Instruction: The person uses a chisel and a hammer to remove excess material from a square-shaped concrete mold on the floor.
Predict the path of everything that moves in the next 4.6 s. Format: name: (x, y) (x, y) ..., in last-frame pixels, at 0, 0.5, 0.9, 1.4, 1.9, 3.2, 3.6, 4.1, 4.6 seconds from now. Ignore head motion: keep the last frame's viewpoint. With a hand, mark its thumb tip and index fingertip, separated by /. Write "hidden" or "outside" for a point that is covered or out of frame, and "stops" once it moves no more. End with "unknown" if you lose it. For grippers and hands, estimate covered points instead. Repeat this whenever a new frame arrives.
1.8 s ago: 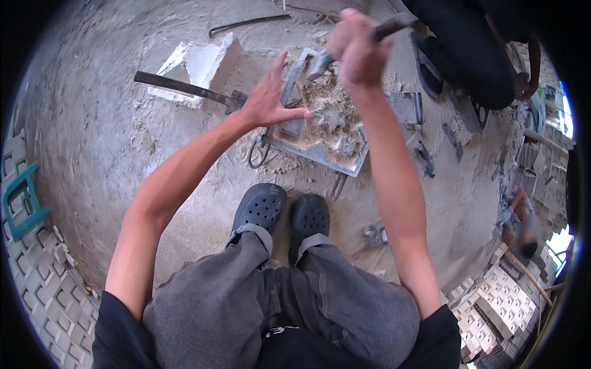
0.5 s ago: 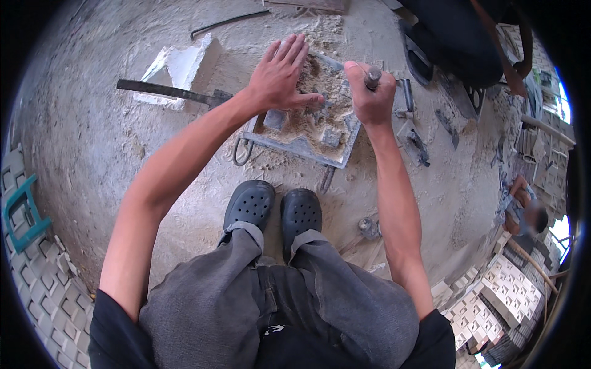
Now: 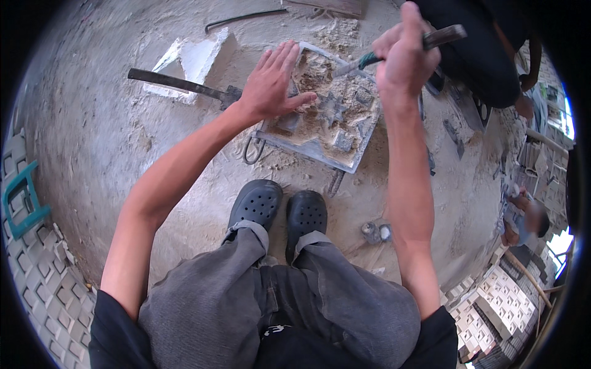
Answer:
metal chisel tamper with green grip: (395, 52) (353, 33) (352, 39) (341, 35) (363, 31) (409, 62) (415, 70) (381, 83) (355, 73)
left hand: (316, 99)/(300, 45) (324, 95)/(304, 36) (326, 97)/(304, 32) (319, 101)/(297, 31) (318, 102)/(296, 32) unknown
right hand: (409, 11)/(401, 44) outside/(367, 22) outside/(366, 20) outside/(352, 21) outside/(375, 21) (435, 22)/(417, 56) (422, 28)/(415, 69) (393, 41)/(391, 78) (343, 44)/(339, 67)

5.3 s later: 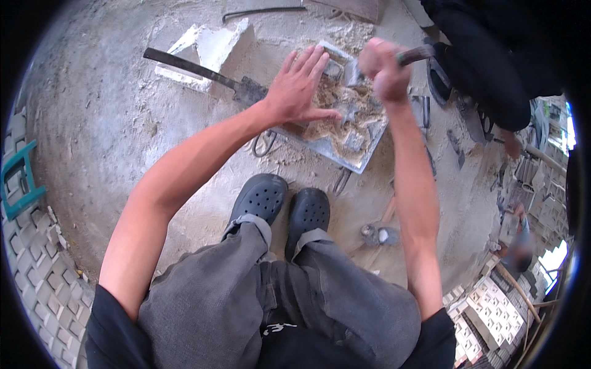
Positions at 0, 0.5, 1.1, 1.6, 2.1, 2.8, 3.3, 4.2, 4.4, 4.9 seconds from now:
metal chisel tamper with green grip: (384, 63) (413, 65) (381, 66) (431, 71) (399, 91) (450, 93) (410, 71) (408, 71) (386, 66) (425, 62)
left hand: (339, 120)/(325, 53) (339, 117)/(319, 50) (336, 115)/(324, 53) (331, 125)/(323, 65) (329, 127)/(327, 68) (339, 141)/(346, 89) (327, 129)/(312, 72) (330, 128)/(310, 71) (331, 125)/(305, 66) unknown
right hand: (386, 44)/(387, 74) (409, 40)/(409, 70) (379, 42)/(378, 69) (435, 36)/(423, 67) (391, 62)/(388, 90) (453, 59)/(445, 89) (418, 44)/(407, 63) (413, 45)/(393, 64) (400, 41)/(383, 55) (426, 26)/(430, 63)

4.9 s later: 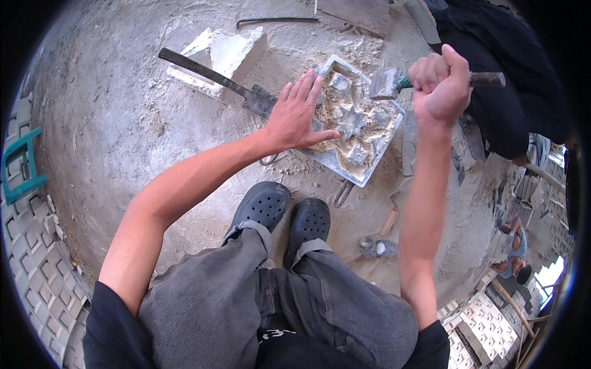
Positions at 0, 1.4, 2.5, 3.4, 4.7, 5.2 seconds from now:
metal chisel tamper with green grip: (432, 82) (346, 77) (353, 65) (356, 61) (356, 70) (353, 78)
right hand: (435, 46)/(437, 83) (376, 107)/(398, 104) (375, 110)/(398, 106) (376, 109)/(400, 104) (376, 111)/(398, 106) (374, 108)/(395, 103)

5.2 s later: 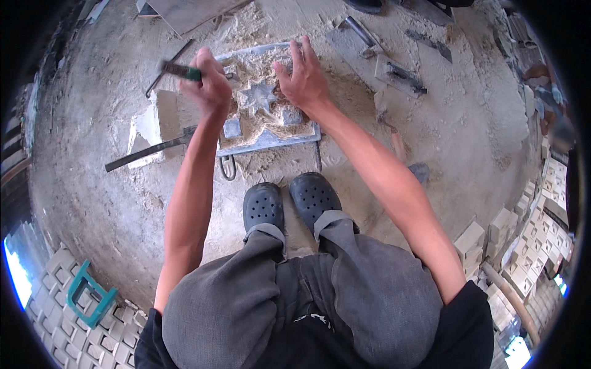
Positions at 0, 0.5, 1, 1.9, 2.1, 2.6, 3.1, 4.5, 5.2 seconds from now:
metal chisel tamper with green grip: (204, 78) (205, 77) (183, 88) (210, 91) (212, 81) (207, 96) (212, 95) (195, 112) (182, 139)
left hand: (199, 47)/(212, 75) (210, 51)/(220, 76) (185, 62)/(187, 89) (217, 64)/(220, 90) (219, 53)/(226, 81) (209, 68)/(215, 96) (211, 63)/(218, 94) (194, 85)/(203, 111) (174, 115)/(195, 132)

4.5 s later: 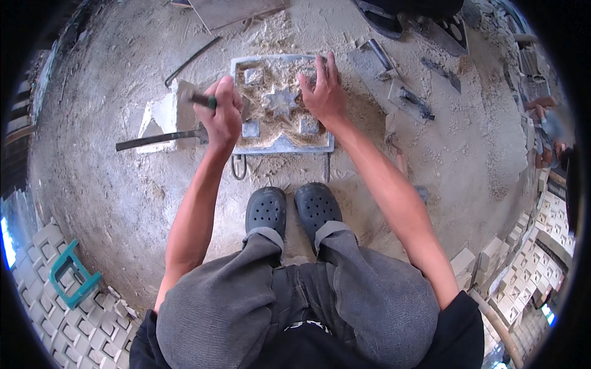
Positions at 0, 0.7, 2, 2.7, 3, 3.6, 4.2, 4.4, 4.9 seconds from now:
metal chisel tamper with green grip: (219, 105) (202, 129) (223, 129) (255, 123) (268, 136) (341, 85) (300, 112) (322, 89) (298, 111)
left hand: (222, 78)/(226, 105) (198, 104)/(216, 125) (220, 96)/(238, 124) (271, 98)/(267, 124) (285, 140)/(282, 106) (273, 158)/(223, 108) (276, 155)/(235, 113) (275, 158)/(236, 116) (288, 160)/(261, 112)
right hand: (301, 75)/(322, 56) (300, 76)/(321, 56) (299, 77)/(319, 56) (303, 74)/(313, 55) (233, 140)/(244, 133) (314, 57)/(321, 101) (287, 86)/(299, 115) (300, 67)/(310, 102) (283, 105)/(292, 122)

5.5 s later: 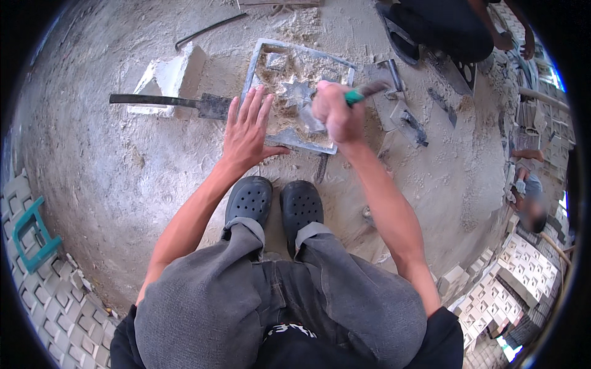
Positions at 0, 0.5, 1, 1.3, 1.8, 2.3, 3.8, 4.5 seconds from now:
metal chisel tamper with green grip: (339, 102) (366, 137) (412, 115) (365, 98) (376, 77) (380, 85) (352, 41) (376, 48)
left hand: (288, 153)/(270, 94) (297, 162)/(280, 105) (308, 168)/(295, 115) (313, 169)/(304, 120) (305, 165)/(303, 123) unknown
right hand: (328, 83)/(336, 115) (353, 130)/(357, 145) (410, 87)/(398, 120) (357, 71)/(359, 101) (369, 54)/(366, 79) (369, 57)/(365, 84) (340, 21)/(347, 42) (365, 26)/(365, 52)

